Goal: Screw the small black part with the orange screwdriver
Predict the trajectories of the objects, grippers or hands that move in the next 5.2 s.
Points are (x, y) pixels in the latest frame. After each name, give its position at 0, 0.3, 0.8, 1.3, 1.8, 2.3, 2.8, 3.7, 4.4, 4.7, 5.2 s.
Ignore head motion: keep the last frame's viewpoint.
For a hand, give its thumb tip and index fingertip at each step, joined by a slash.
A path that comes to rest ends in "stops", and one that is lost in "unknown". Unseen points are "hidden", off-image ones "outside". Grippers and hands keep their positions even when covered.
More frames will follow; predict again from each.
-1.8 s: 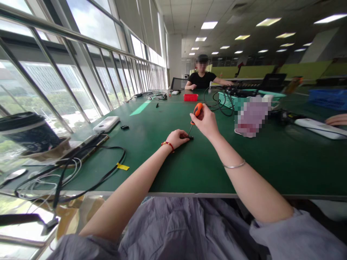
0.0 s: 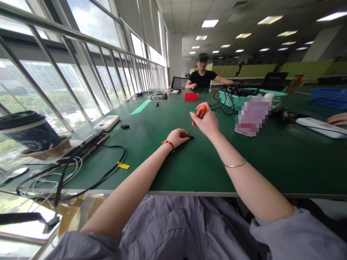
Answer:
orange screwdriver: (198, 117) (196, 115) (195, 118) (204, 114) (206, 116) (204, 110) (195, 129) (195, 132) (195, 131) (195, 131) (199, 125)
right hand: (191, 113)/(197, 112) (191, 116)/(195, 110) (190, 117)/(194, 112) (202, 107)/(206, 108) (203, 110)/(207, 110) (199, 111)/(200, 110) (192, 138)/(190, 134) (193, 139)/(191, 137) (193, 138)/(190, 137) (193, 138)/(191, 137) (195, 131)/(195, 129)

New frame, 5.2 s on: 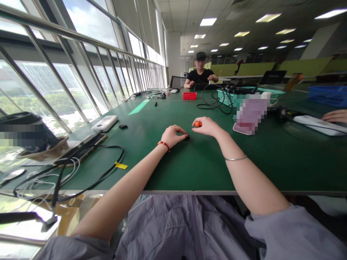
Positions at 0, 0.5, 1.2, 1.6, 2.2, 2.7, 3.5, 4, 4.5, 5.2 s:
small black plastic part: (187, 137) (182, 135) (139, 134) stops
left hand: (187, 135)/(186, 135) (184, 137)/(182, 138) (140, 131)/(134, 131) (140, 131)/(135, 131) (141, 132)/(134, 133) (141, 132)/(134, 132) (141, 132)/(133, 132) (141, 133)/(132, 132) (142, 133)/(134, 133) (139, 135)/(137, 132)

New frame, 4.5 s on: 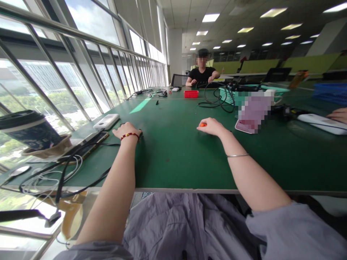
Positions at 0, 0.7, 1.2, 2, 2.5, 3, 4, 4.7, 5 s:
orange screwdriver: (203, 124) (203, 124) (201, 126) (197, 131) (197, 131) (196, 131) (195, 124) stops
small black plastic part: (140, 133) (142, 132) (191, 137) stops
thin black insert strip: hidden hidden (142, 134) hidden hidden hidden (188, 129) stops
left hand: (143, 131)/(135, 131) (139, 133)/(138, 131) (193, 138)/(193, 137) (146, 132)/(143, 130) (147, 133)/(146, 131) (168, 127)/(171, 126) (183, 132)/(187, 131) (183, 130)/(184, 129) (183, 129)/(184, 130)
right hand: (198, 129)/(199, 129) (198, 129)/(199, 129) (197, 131)/(198, 130) (195, 138)/(191, 135) (195, 137)/(191, 135) (192, 139)/(192, 136) (191, 131)/(190, 131) stops

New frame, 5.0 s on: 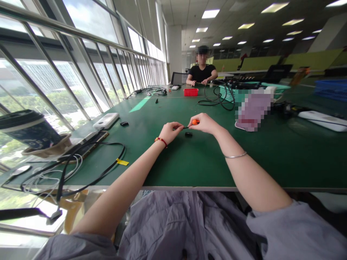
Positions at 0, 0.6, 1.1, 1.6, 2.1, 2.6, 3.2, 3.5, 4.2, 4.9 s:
orange screwdriver: (195, 122) (195, 122) (196, 121) (198, 120) (198, 122) (198, 121) (197, 126) (197, 126) (200, 118) (204, 108)
left hand: (183, 127)/(184, 129) (182, 127)/(184, 128) (186, 126)/(184, 127) (187, 127)/(185, 127) (187, 128)/(186, 128) (183, 127)/(185, 125) (184, 135)/(187, 130) (184, 135)/(187, 131) (186, 135)/(187, 131) (187, 136)/(188, 134)
right hand: (191, 128)/(189, 128) (190, 129)/(188, 128) (191, 127)/(189, 127) (190, 127)/(190, 127) (191, 129)/(190, 129) (192, 128)/(190, 128) (193, 132)/(192, 133) (193, 133)/(192, 133) (196, 124)/(192, 121) (198, 98)/(203, 100)

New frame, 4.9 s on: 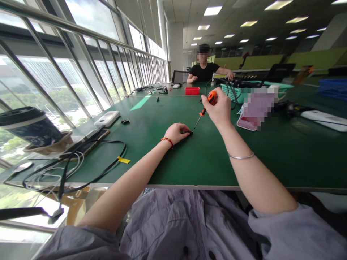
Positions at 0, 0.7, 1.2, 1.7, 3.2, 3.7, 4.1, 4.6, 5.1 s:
right hand: (200, 96)/(205, 98) (198, 99)/(202, 99) (198, 99)/(202, 99) (199, 99)/(202, 99) (197, 104)/(201, 104) (198, 104)/(201, 103) (196, 104)/(201, 102) (196, 106)/(201, 101) (196, 104)/(201, 105)

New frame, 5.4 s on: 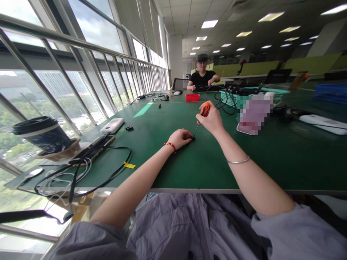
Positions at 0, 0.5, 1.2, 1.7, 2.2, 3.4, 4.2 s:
right hand: (197, 114)/(201, 111) (199, 111)/(201, 118) (201, 110)/(201, 117) (199, 111)/(200, 118) (196, 112)/(199, 108) stops

